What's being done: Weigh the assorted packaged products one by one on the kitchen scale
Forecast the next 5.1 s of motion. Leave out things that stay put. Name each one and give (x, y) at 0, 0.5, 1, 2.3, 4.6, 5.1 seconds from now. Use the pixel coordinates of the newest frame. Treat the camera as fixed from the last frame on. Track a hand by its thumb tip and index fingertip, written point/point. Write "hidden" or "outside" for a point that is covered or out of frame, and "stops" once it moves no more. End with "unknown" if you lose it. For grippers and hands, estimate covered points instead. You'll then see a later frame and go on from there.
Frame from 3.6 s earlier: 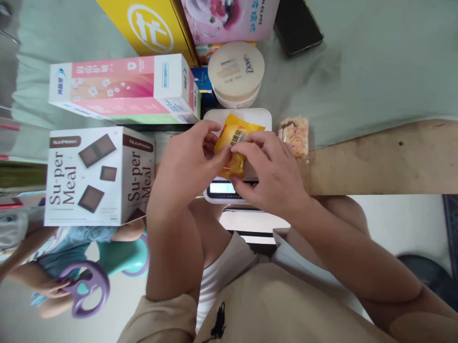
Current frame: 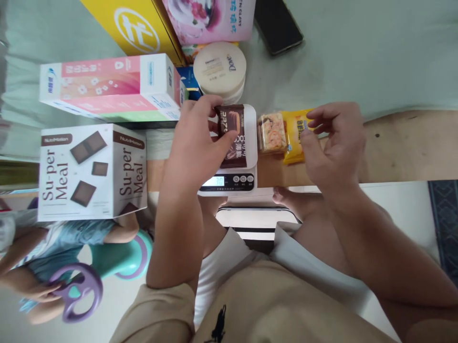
brown cocoa wafer packet: (231, 136) (230, 140) (230, 140) (325, 120) (296, 90) (296, 90)
round cream Dove jar: (220, 71) (220, 71) (220, 71) (220, 71) (211, 29) (202, 75)
left hand: (226, 134)/(224, 105) (214, 126)/(218, 118) (197, 143)/(197, 155) (284, 130)/(280, 125) (187, 41)/(196, 40) (176, 90)/(180, 70)
right hand: (302, 130)/(302, 121) (272, 144)/(265, 137) (246, 149)/(237, 142) (320, 133)/(318, 115) unknown

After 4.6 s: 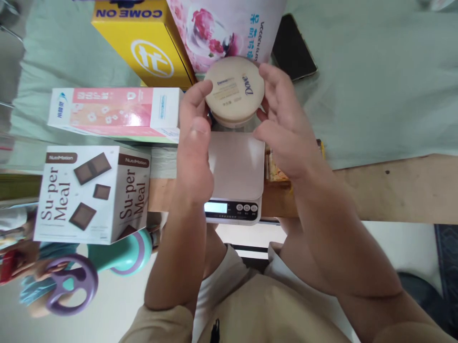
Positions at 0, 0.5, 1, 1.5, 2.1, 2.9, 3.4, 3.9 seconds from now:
round cream Dove jar: (234, 91) (222, 138) (222, 163) (222, 163) (222, 163) (239, 145) (371, 102) (354, 105)
left hand: (211, 115)/(215, 85) (193, 146)/(197, 122) unknown

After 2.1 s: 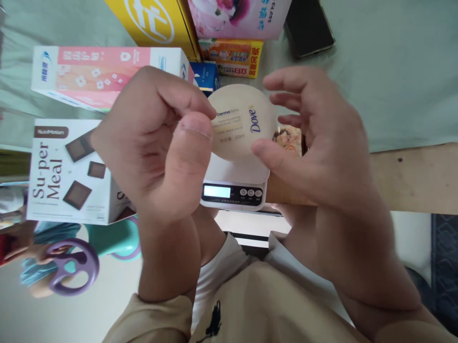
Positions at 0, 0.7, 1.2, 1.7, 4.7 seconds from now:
round cream Dove jar: (239, 123) (245, 105) (392, 76) (370, 81) (324, 95)
left hand: (192, 55)/(191, 95) (202, 101)/(209, 122) (280, 121)/(244, 135) (275, 115)/(239, 139) (170, 125)/(170, 145)
right hand: (253, 145)/(250, 97) (229, 145)/(235, 64) (350, 101)/(426, 38) (338, 106)/(399, 47) (272, 96)/(266, 103)

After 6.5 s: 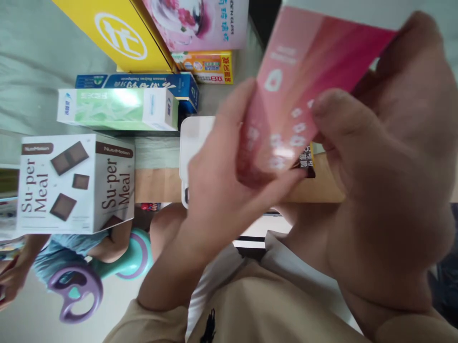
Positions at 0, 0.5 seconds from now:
pink toothpaste box: (304, 91) (388, 125)
left hand: (304, 172)/(278, 81) (283, 154)/(270, 78)
right hand: (317, 93)/(326, 54) (402, 115)/(382, 96)

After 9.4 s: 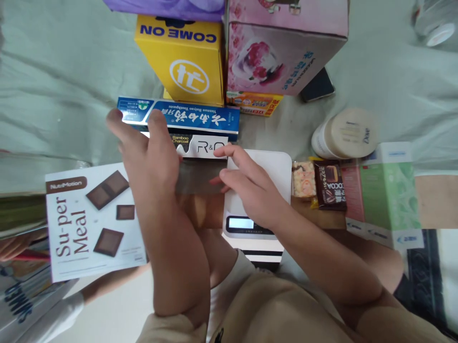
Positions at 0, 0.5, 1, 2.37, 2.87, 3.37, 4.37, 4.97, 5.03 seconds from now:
silver and black R&O toothpaste box: (179, 146) (224, 158) (277, 173) (308, 212) outside (428, 194) (430, 207) stops

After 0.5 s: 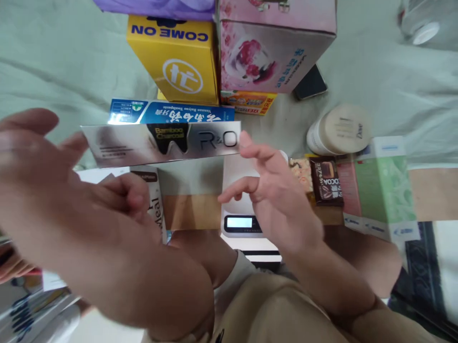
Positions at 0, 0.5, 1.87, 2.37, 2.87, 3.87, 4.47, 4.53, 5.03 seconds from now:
silver and black R&O toothpaste box: (220, 156) (273, 169) (305, 206) outside (422, 186) (424, 199) stops

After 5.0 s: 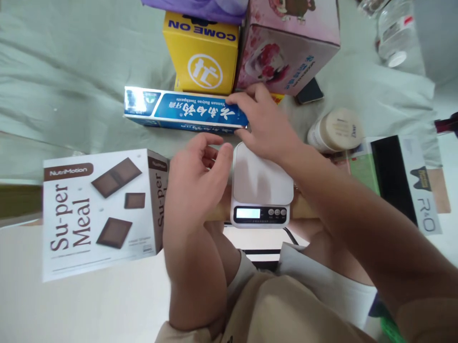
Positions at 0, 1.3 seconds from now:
blue toothpaste box: (186, 110) (259, 161)
left hand: (229, 145)/(227, 148) (218, 153)/(212, 181)
right hand: (238, 131)/(223, 104) (311, 155)/(295, 131)

